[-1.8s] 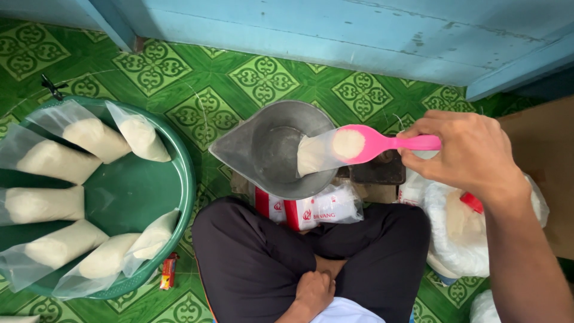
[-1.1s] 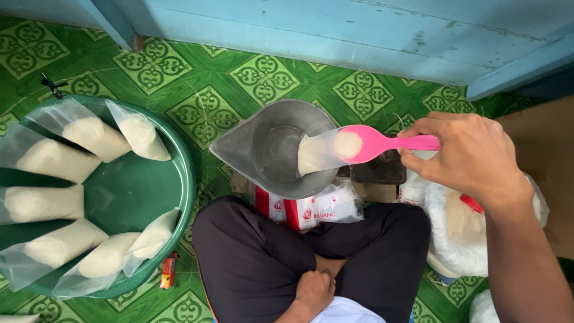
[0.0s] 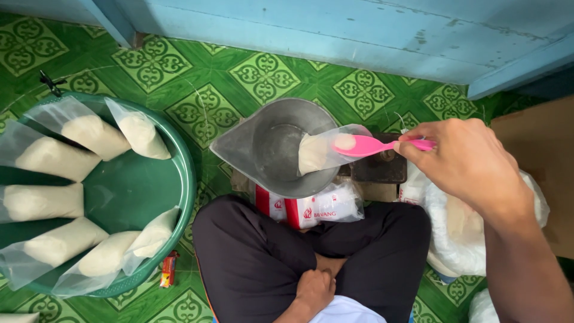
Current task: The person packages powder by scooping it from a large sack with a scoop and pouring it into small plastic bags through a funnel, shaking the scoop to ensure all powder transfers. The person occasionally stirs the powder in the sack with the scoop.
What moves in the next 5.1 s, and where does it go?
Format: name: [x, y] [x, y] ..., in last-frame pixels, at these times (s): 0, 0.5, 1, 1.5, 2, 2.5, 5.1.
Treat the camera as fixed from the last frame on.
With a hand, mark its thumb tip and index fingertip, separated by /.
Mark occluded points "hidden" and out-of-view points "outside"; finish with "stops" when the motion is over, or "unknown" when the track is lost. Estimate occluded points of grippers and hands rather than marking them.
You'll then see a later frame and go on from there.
pink plastic scoop: [372, 145] [361, 148] [375, 146] [470, 160] [511, 219] [474, 222] [484, 220]
left hand: [334, 280]/[326, 279] [334, 280]/[327, 278] [332, 279]/[325, 278] [327, 284]/[317, 285] [315, 302]/[303, 286] [312, 304]/[302, 286] unknown
right hand: [405, 144]/[403, 142] [382, 159]/[377, 145] [406, 157]/[401, 142] [504, 183]/[506, 166] [524, 244]/[522, 238] [481, 244]/[477, 234] [488, 237]/[488, 232]

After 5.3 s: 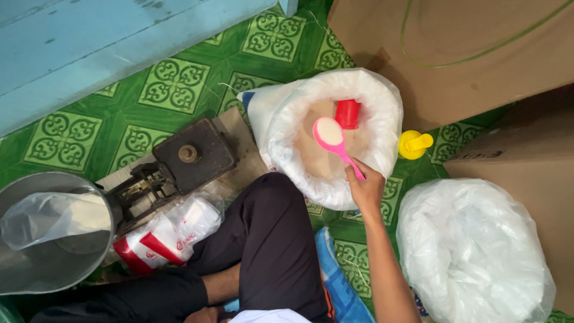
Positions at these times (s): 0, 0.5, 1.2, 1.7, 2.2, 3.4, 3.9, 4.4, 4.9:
pink plastic scoop: [337, 146] [338, 146] [234, 163] [84, 219] [22, 226] [21, 221] [29, 219] [36, 217] [38, 216]
right hand: [346, 167]/[349, 157] [353, 166]/[353, 158] [266, 180]/[269, 162] [105, 218]/[100, 204] [25, 226]/[33, 206] [18, 216]/[35, 200] [30, 214]/[38, 199] [40, 212]/[43, 199] [42, 212]/[44, 198]

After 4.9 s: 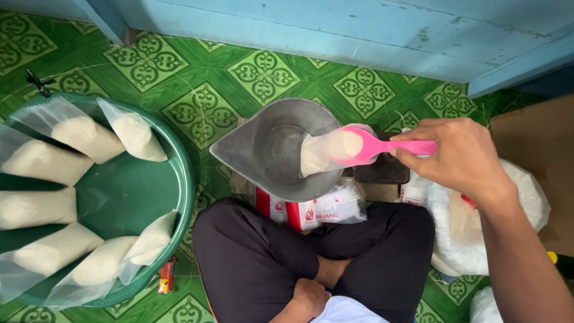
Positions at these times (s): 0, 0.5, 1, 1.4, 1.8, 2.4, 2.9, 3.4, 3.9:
pink plastic scoop: [373, 146] [373, 147] [374, 147] [374, 147] [375, 146] [375, 146] [376, 145] [385, 144] [448, 150]
right hand: [399, 149]/[393, 138] [398, 150]/[395, 138] [399, 151]/[398, 138] [401, 151]/[399, 138] [403, 151]/[397, 139] [404, 152]/[396, 140] [400, 153]/[399, 143] [417, 153]/[414, 139] [479, 161]/[477, 153]

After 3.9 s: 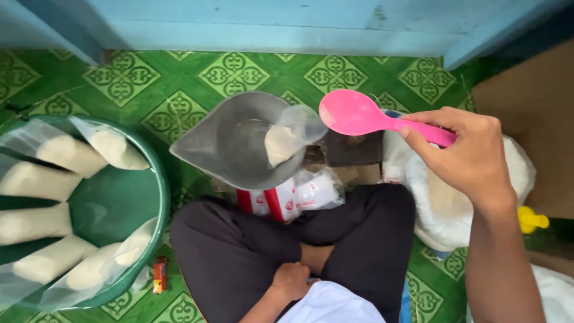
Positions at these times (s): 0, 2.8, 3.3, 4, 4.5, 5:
pink plastic scoop: [377, 120] [444, 186] [440, 183] [456, 185] [460, 189] [459, 190]
right hand: [405, 127]/[404, 119] [447, 205]/[446, 196] [442, 200]/[441, 192] [461, 203]/[460, 189] [469, 204]/[465, 199] [471, 204]/[465, 199]

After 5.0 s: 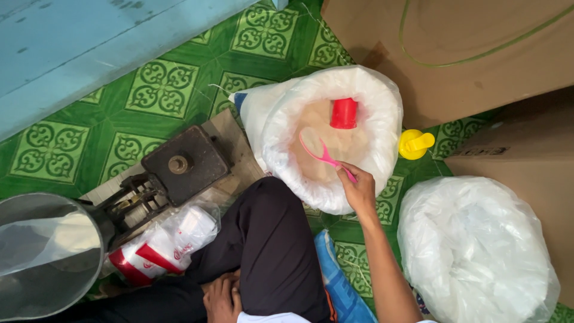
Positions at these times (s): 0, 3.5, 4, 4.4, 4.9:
pink plastic scoop: [325, 155] [332, 155] [334, 153] [338, 150] [315, 151]
right hand: [339, 168]/[337, 161] [343, 169]/[342, 160] [343, 170]/[344, 160] [348, 167]/[349, 157] [334, 170]/[337, 155]

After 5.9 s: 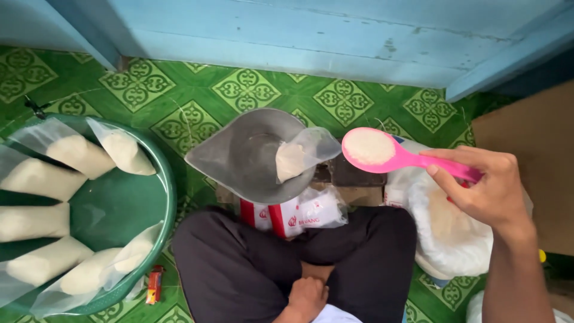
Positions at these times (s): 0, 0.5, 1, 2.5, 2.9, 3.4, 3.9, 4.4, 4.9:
pink plastic scoop: [399, 158] [390, 150] [383, 145] [347, 148] [332, 149] [331, 148] [332, 148] [333, 149] [336, 151]
left hand: [327, 287]/[320, 289] [325, 178]/[282, 156] [330, 164]/[298, 144] [322, 177]/[321, 170] [316, 187]/[299, 170] [217, 189]/[212, 163] [273, 227]/[268, 212] [350, 290]/[353, 296] [339, 279]/[345, 282]
right hand: [430, 164]/[425, 152] [419, 156]/[416, 144] [411, 151]/[406, 138] [371, 147]/[366, 139] [356, 148]/[348, 140] [356, 150]/[347, 139] [358, 152]/[351, 140] [358, 152]/[351, 142] [361, 154]/[354, 145]

